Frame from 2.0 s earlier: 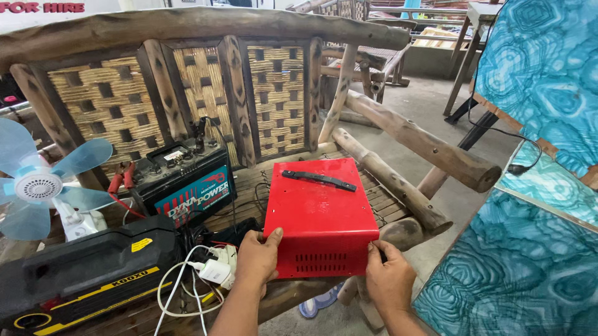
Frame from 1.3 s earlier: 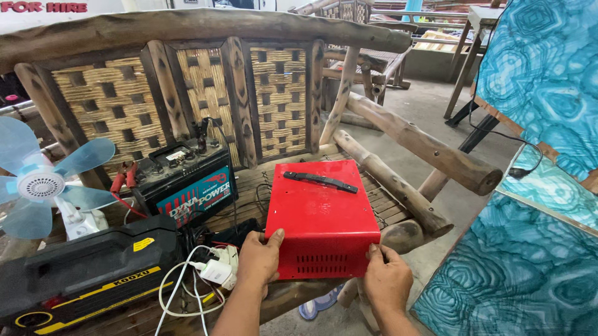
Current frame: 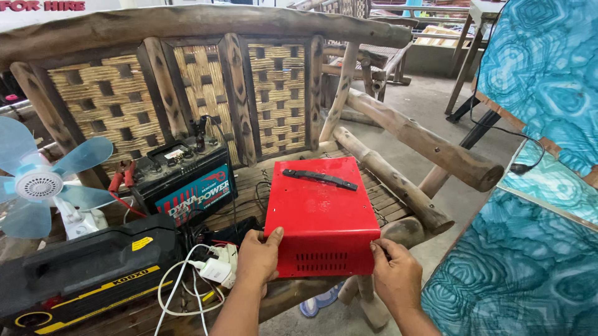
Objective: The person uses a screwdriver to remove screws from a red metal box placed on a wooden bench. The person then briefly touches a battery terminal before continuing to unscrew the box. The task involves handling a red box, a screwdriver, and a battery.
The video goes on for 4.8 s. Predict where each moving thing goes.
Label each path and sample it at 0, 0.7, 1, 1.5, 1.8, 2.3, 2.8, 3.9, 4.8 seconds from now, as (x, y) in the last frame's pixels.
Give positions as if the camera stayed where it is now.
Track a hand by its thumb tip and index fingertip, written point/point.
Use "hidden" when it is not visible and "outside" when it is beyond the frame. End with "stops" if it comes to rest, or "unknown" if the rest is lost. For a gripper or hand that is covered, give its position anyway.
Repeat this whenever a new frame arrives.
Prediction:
left hand: (280, 227)/(273, 240) (325, 258)/(325, 216) (308, 259)/(325, 214) (310, 266)/(324, 213) (310, 266)/(323, 213) (311, 240)/(268, 218) (273, 226)/(267, 219) (271, 221)/(272, 222) (271, 221)/(271, 221)

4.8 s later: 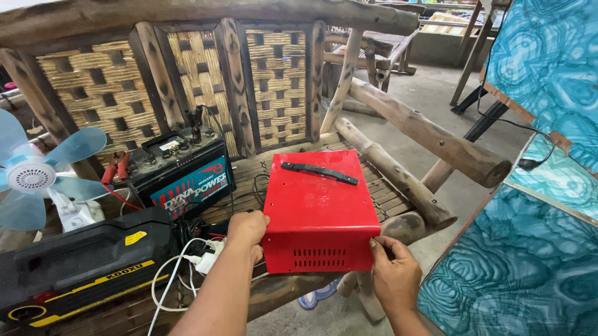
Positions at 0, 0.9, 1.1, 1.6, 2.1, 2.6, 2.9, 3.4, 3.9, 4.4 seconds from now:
left hand: (267, 217)/(268, 217) (267, 216)/(269, 215) (268, 216)/(268, 216) (268, 217)/(268, 214) (267, 217)/(267, 216) (268, 217)/(267, 215) (267, 217)/(267, 215) (249, 230)/(258, 231) (257, 246)/(263, 234) (259, 248)/(260, 237)
right hand: (374, 239)/(376, 238) (374, 240)/(370, 242) (375, 242)/(369, 241) (372, 238)/(365, 243) (375, 238)/(369, 242) (374, 240)/(365, 243) (373, 239)/(366, 244) (371, 239)/(361, 245) (372, 230)/(367, 228) (374, 228)/(369, 230)

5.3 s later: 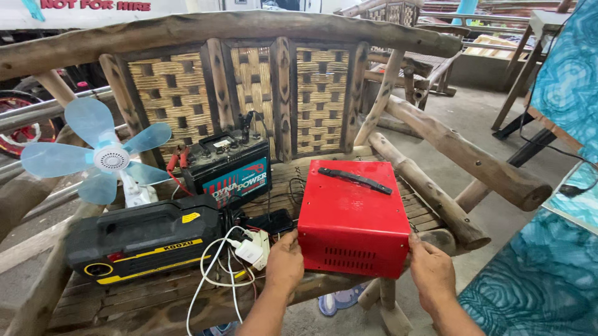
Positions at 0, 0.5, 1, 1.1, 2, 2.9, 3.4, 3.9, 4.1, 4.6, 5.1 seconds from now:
left hand: (299, 245)/(303, 231) (297, 245)/(300, 233) (297, 246)/(303, 231) (297, 245)/(303, 231) (306, 236)/(298, 218) (300, 265)/(293, 248) (303, 239)/(307, 227) (304, 222)/(305, 217) (313, 221)/(311, 220) (317, 214)/(313, 209) (313, 217)/(313, 221)
right hand: (413, 234)/(401, 245) (414, 236)/(403, 246) (413, 233)/(401, 243) (412, 233)/(401, 242) (403, 250)/(409, 250) (410, 248)/(403, 251) (396, 229)/(399, 236) (393, 224)/(405, 230) (394, 223)/(406, 228) (393, 222)/(406, 226) (406, 234)/(401, 230)

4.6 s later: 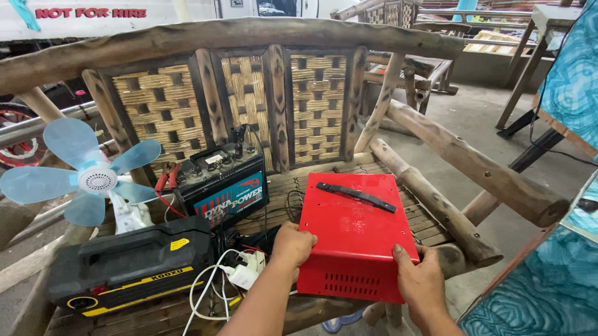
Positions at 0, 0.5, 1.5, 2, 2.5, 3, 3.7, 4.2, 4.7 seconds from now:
red metal box with black handle: (354, 232) (359, 233) (330, 239) (330, 240) (328, 241) (331, 252) (342, 242) (352, 235) (355, 233)
left hand: (316, 238)/(312, 231) (311, 242)/(311, 244) (330, 251)/(273, 238) (319, 256)/(266, 244) (305, 293)/(296, 289) (249, 301)/(246, 297) (252, 307)/(244, 295) (262, 299)/(262, 285) (270, 291)/(272, 282)
right hand: (398, 247)/(413, 250) (413, 260)/(407, 253) (345, 308)/(347, 296) (399, 226)/(415, 215) (367, 257)/(397, 238) (336, 304)/(346, 264) (383, 292)/(386, 250) (391, 280)/(398, 238) (395, 279)/(402, 237)

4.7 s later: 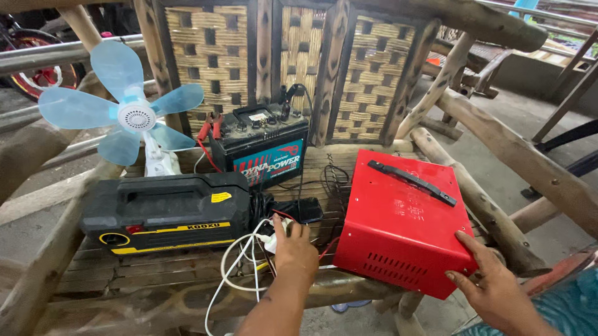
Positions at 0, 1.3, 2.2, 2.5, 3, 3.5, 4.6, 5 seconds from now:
yellow and black screwdriver: hidden (321, 234) (339, 259) (338, 259) (349, 261) (338, 257) (342, 258) (341, 252)
white power strip with plugged-in charger: (276, 237) hidden (287, 252) stops
left hand: (305, 265)/(306, 256) (315, 208)/(307, 210) (330, 279)/(330, 278) (329, 287)/(331, 274) (352, 285)/(353, 284) (322, 283)/(324, 271) (337, 271)/(344, 265) (341, 261)/(346, 262)
right hand: (447, 273)/(460, 230) (449, 274)/(464, 235) (445, 273)/(460, 234) (441, 274)/(460, 233) (440, 272)/(465, 235) (440, 264)/(465, 237) (437, 262)/(466, 237) (441, 257)/(462, 238)

